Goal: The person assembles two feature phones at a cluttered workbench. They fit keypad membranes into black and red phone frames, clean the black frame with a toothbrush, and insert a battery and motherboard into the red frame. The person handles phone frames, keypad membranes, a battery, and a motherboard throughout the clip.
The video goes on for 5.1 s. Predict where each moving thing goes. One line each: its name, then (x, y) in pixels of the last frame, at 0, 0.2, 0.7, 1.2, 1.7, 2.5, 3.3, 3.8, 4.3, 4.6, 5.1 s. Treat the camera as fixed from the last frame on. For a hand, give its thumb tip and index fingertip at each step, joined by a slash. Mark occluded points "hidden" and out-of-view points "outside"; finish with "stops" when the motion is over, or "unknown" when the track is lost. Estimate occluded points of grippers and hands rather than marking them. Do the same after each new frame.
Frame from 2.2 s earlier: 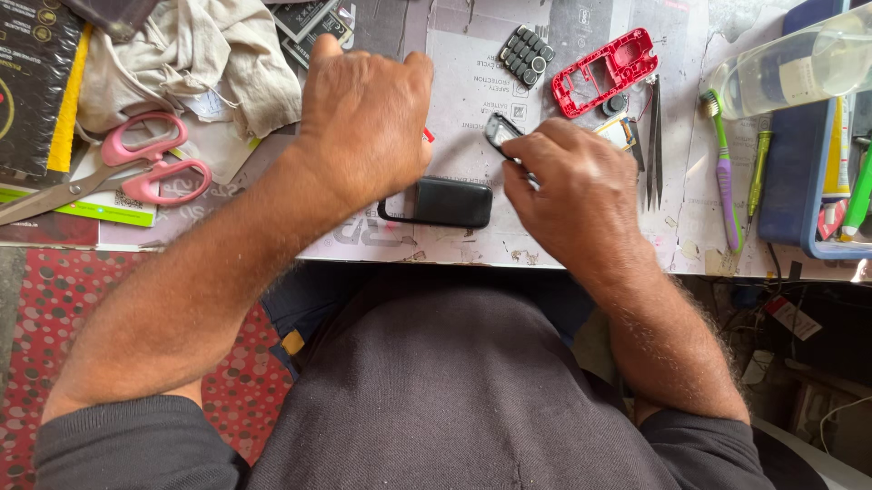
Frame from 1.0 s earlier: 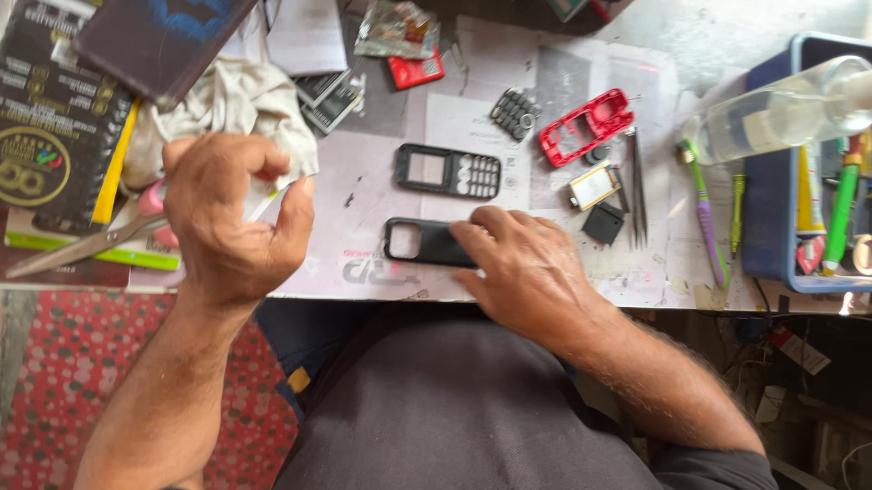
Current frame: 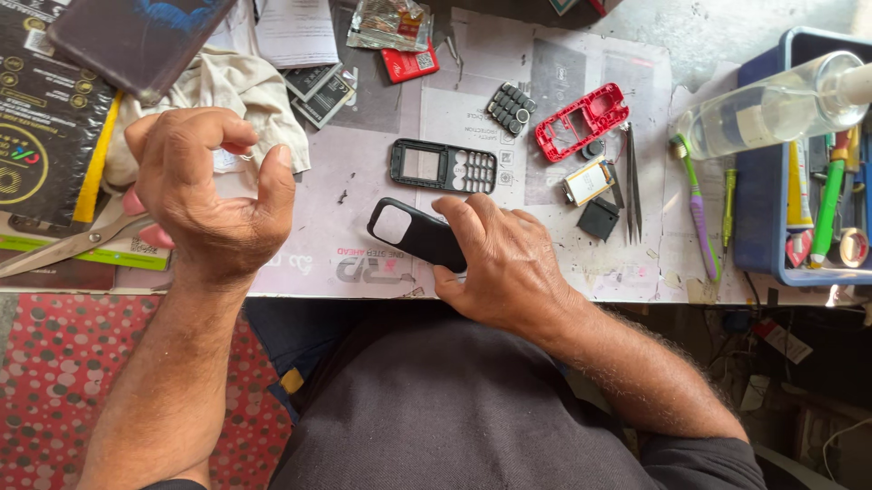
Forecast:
black phone front frame: (443, 167) (443, 167) (443, 167) (443, 167) (443, 167) (443, 167) (446, 144) (448, 127) (445, 134) (447, 133) (434, 135)
black phone back cover: (422, 235) (424, 237) (426, 234) (447, 145) (444, 162) stops
left hand: (280, 148)/(244, 140) (278, 145)/(243, 138) (282, 150)/(247, 141) (287, 148)/(246, 143) (247, 163)/(244, 191) (498, 165)/(484, 130) (505, 154)/(517, 118) (491, 165)/(494, 89) (447, 202)/(475, 93) (442, 203)/(473, 99) (440, 206)/(475, 98)
right hand: (440, 268)/(444, 207) (442, 269)/(448, 230) (438, 254)/(451, 242) (429, 164)/(454, 199) (637, 134)/(650, 129) (658, 202)/(684, 204) (663, 212)/(687, 208) (601, 203)/(612, 182) (508, 155)/(496, 110) (502, 170)/(502, 115) (492, 179)/(495, 129)

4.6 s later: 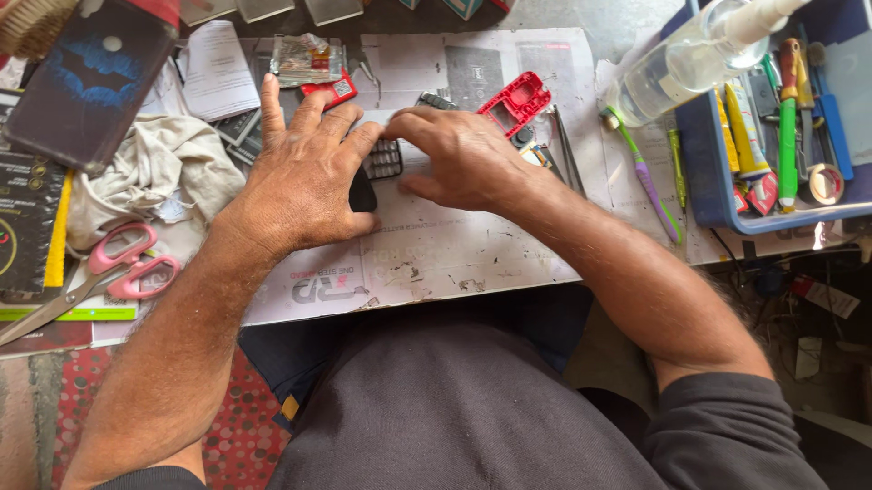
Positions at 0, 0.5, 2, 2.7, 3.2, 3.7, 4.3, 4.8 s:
black phone front frame: (365, 159) (357, 163) (353, 80) (370, 111) (388, 139) (389, 147) (388, 139) (398, 147)
black keypad membrane with white backing: (435, 105) (435, 105) (435, 105) (436, 144) (439, 167) (434, 183) (439, 183) (425, 171)
left hand: (368, 224)/(370, 125) (366, 227)/(372, 124) (329, 63)/(376, 50) (377, 99)/(394, 88) (425, 149)/(424, 101) (422, 158)/(427, 107) (400, 108)/(430, 110) (379, 99)/(432, 128)
right hand: (407, 184)/(388, 135) (399, 193)/(386, 149) (470, 115)/(485, 90) (448, 143)/(441, 137) (469, 159)/(454, 143) (466, 180)/(452, 165) (468, 174)/(456, 161) (447, 173)/(449, 155)

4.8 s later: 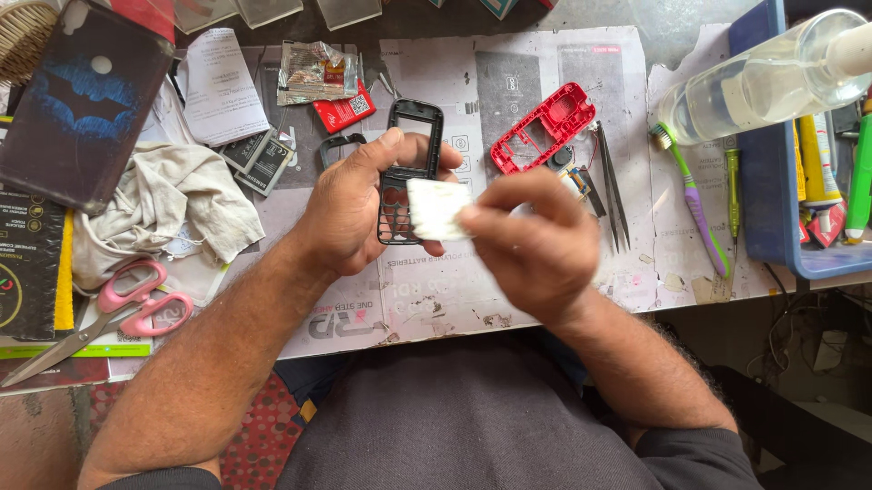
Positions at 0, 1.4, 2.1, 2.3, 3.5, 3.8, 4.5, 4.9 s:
black phone front frame: (409, 171) (385, 171) (404, 174) (408, 174) (400, 142) (399, 143) (397, 139) (392, 136)
black keypad membrane with white backing: (439, 210) (461, 248) stops
left hand: (388, 133)/(448, 159) (347, 131)/(441, 157) (377, 156)/(446, 135) (381, 150)/(443, 112) (353, 129)/(347, 130) (352, 126)/(349, 127) (354, 121)/(343, 130) (350, 117)/(339, 124)
right hand: (464, 222)/(466, 211) (450, 233)/(454, 224) (442, 195)/(441, 208) (447, 189)/(443, 202) (496, 156)/(466, 173) (486, 165)/(459, 174) (462, 185)/(454, 188) (457, 195)/(451, 183)

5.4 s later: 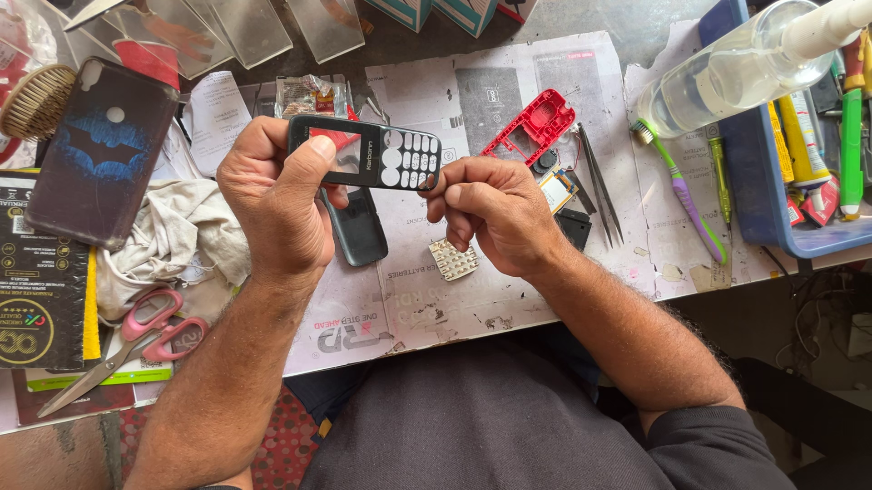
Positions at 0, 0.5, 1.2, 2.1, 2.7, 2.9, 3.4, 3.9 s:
left hand: (321, 144)/(312, 151) (319, 141)/(310, 151) (334, 147)/(324, 157) (341, 150)/(328, 158) (344, 149)/(331, 157) (343, 150)/(332, 156) (342, 147)/(329, 156) (322, 141)/(310, 152)
right hand: (446, 191)/(437, 195) (440, 194)/(450, 176) (440, 182)/(445, 177) (451, 182)/(448, 168) (442, 186)/(447, 170) (442, 186)/(448, 168) (456, 186)/(451, 170) (452, 173)/(449, 152)

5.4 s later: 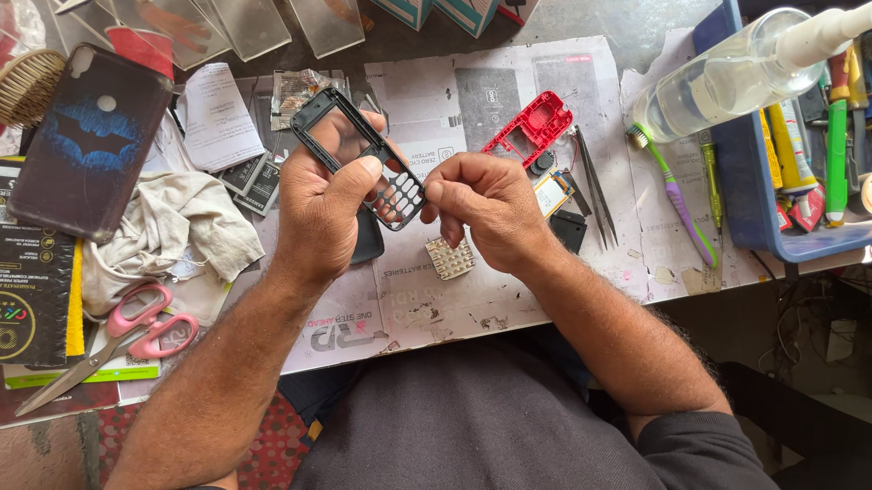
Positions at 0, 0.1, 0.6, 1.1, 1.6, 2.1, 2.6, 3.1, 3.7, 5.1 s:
black phone front frame: (360, 158) (359, 159) (357, 160) (356, 163) (361, 150) (396, 169) (391, 166) (395, 165) (388, 160) (343, 147)
black keypad membrane with white backing: (451, 256) (451, 256) (451, 256) (451, 256) (445, 281) (449, 226) (431, 215) (417, 206) (417, 195) (446, 269)
left hand: (369, 166)/(377, 125) (369, 165)/(376, 124) (370, 168)/(375, 129) (341, 157)/(375, 131) (304, 121)/(379, 135) (364, 156)/(404, 152) (369, 157)/(414, 156) (376, 159)/(417, 161) (402, 190)/(418, 164) (323, 129)/(370, 126)
right hand: (434, 186)/(428, 195) (435, 187)/(429, 197) (433, 197)/(428, 203) (426, 197)/(427, 208) (453, 282)/(460, 256) (475, 218)/(475, 191) (448, 202)/(462, 182) (427, 195)/(438, 180) (437, 181)/(441, 156) (501, 250)/(500, 234)

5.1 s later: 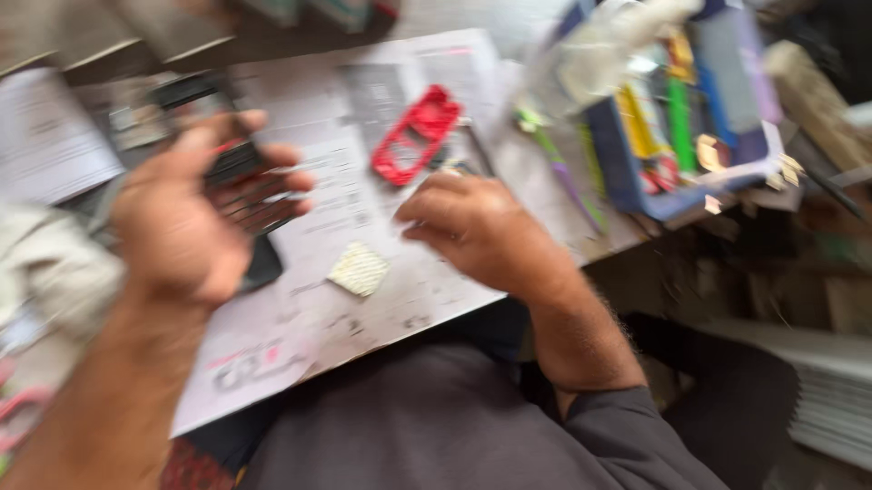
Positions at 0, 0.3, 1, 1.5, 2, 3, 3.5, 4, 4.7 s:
black phone front frame: (225, 150) (234, 161) (243, 164) (216, 191) (205, 186) (193, 189) (198, 188) (195, 187) (192, 179)
green and purple toothbrush: (561, 169) (559, 168) (564, 171) (402, 227) (346, 250) (349, 228) (341, 248) (345, 240) (335, 249)
left hand: (196, 130)/(253, 125) (195, 126)/(276, 125) (207, 137)/(275, 141) (238, 178)/(249, 157) (165, 147)/(251, 165) (184, 152)/(241, 166) (167, 151)/(240, 163) (156, 150)/(240, 162) (144, 143)/(233, 154)
right hand: (411, 240)/(408, 224) (560, 176)/(572, 155) (562, 170)/(562, 138) (387, 242)/(372, 209) (330, 258)/(313, 232) (336, 238)/(323, 211) (326, 251)/(313, 226) (331, 250)/(318, 225) (328, 262)/(313, 240)

